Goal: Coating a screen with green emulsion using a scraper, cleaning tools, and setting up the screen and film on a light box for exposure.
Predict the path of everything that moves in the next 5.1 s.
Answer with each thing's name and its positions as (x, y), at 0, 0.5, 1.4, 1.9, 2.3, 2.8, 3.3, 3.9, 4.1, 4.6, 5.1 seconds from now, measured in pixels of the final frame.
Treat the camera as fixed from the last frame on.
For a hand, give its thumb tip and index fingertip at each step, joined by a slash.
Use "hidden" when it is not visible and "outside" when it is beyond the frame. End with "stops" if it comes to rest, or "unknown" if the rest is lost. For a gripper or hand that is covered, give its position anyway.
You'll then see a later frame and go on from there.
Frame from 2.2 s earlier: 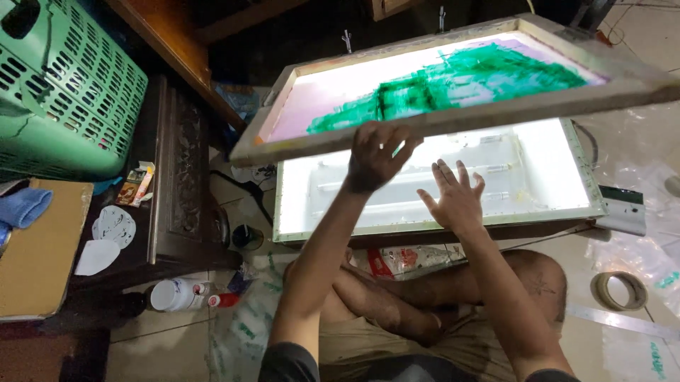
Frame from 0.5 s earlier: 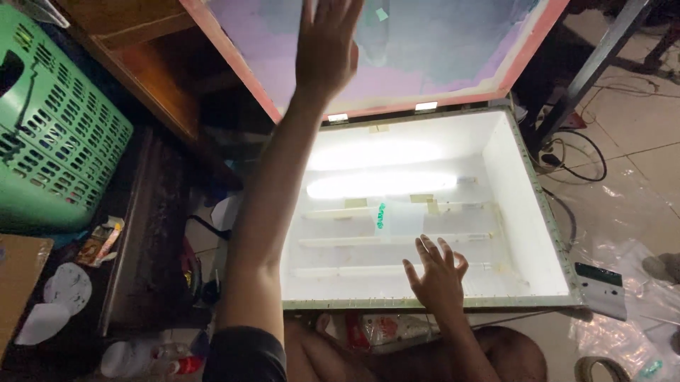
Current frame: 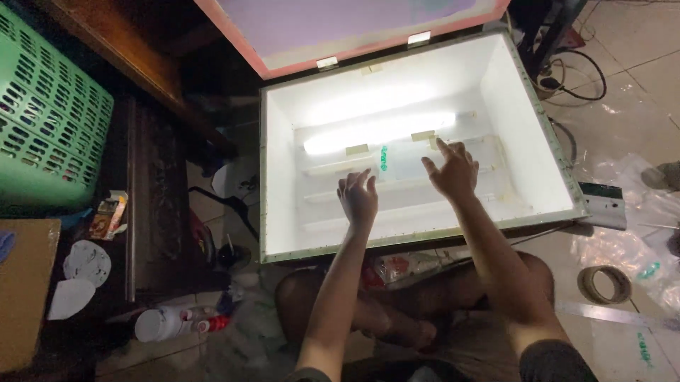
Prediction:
clear plastic bag with green lettering: (402, 158) (408, 162) (269, 315) outside (211, 362) (248, 335) (248, 333) (255, 326) stops
left hand: (372, 179)/(369, 172) (369, 181)/(369, 173) (250, 324)/(285, 298) outside outside (237, 350)/(234, 349) (229, 348)/(214, 353) (283, 327)/(281, 324) (347, 297)/(344, 291) (410, 287)/(407, 276) (444, 308)/(448, 301)
right hand: (425, 158)/(438, 141) (434, 157)/(435, 157) (257, 296)/(251, 291) outside (221, 332)/(222, 330) (258, 311)/(252, 300) (262, 309)/(255, 286) (335, 308)/(334, 299) (398, 288)/(395, 277) (519, 254)/(520, 247) (598, 356)/(614, 356)

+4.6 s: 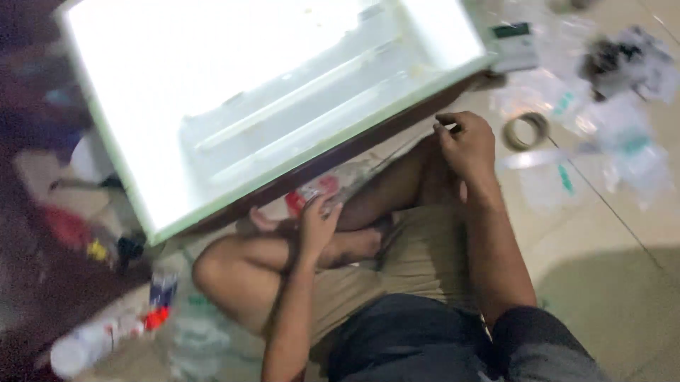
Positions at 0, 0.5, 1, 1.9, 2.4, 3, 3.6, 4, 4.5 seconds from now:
clear plastic bag with green lettering: (552, 183) (552, 183) (567, 188) (303, 163) (304, 126) (287, 93) (279, 77) (277, 68) (276, 64)
left hand: (340, 203)/(335, 193) (377, 211)/(379, 204) (397, 210)/(401, 206) (280, 180)/(254, 162) (290, 153)/(268, 132) (267, 111)/(247, 87) (269, 102)/(250, 79) (258, 83)/(235, 61) (255, 75)/(229, 52)
right hand: (437, 126)/(437, 117) (528, 200)/(541, 194) (549, 198)/(555, 200) (333, 145)/(332, 138) (335, 137)/(333, 119) (318, 99)/(310, 73) (284, 64)/(280, 34) (305, 35)/(297, 1) (309, 42)/(296, 26)

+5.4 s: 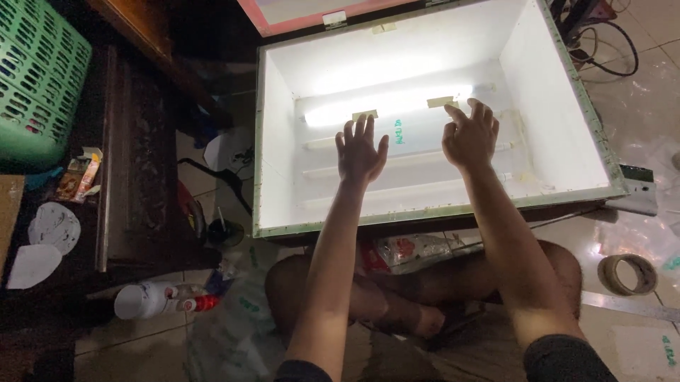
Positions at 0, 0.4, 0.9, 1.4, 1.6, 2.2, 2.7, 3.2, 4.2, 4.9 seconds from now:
wooden screen printing frame with green ink: (324, 11) (324, 11) (324, 11) (324, 11) (324, 11) (324, 11) outside outside (425, 84) (421, 95)
left hand: (386, 136)/(371, 118) (386, 137)/(371, 118) (386, 137)/(372, 119) (375, 133)/(364, 114) (369, 134)/(366, 119) (378, 135)/(374, 123) outside unknown
right hand: (455, 124)/(448, 108) (453, 126)/(447, 108) (453, 127)/(448, 104) (457, 126)/(465, 92) (425, 159)/(426, 143) (396, 183)/(398, 169) (394, 181)/(396, 170) (393, 181)/(396, 169) (408, 188)/(405, 186) (429, 190)/(433, 192)

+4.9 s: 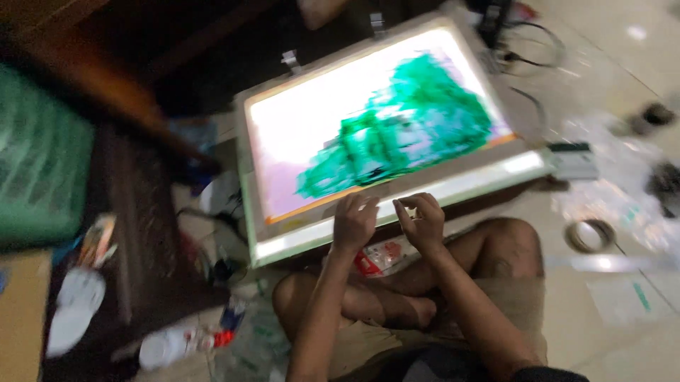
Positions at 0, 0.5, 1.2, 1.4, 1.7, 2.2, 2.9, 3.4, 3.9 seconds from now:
metal-handled squeegee: (572, 161) (572, 161) (581, 163) (605, 151) (643, 121) (380, 156) (378, 154) (405, 129) (392, 120)
left hand: (376, 205)/(378, 199) (421, 198)/(427, 190) (423, 198)/(431, 191) (419, 202)/(428, 191) (419, 204)/(426, 192) (412, 216)/(414, 213) (391, 210)/(395, 197) (418, 210)/(419, 200) (409, 210)/(403, 189)
right hand: (398, 200)/(402, 201) (572, 183)/(581, 190) (582, 168)/(584, 180) (616, 164)/(606, 164) (659, 140)/(653, 128) (392, 160)/(388, 145) (387, 159)/(387, 150) (387, 147)/(394, 138) (397, 118)/(389, 111)

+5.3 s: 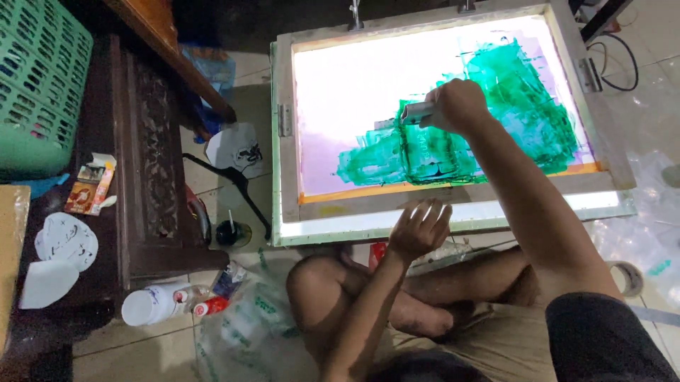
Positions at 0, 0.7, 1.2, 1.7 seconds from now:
metal-handled squeegee: (420, 111) (429, 170) (425, 116) (416, 110)
right hand: (430, 114)/(430, 111) (436, 174)/(440, 166) (435, 121)/(439, 116) (424, 118)/(426, 110)

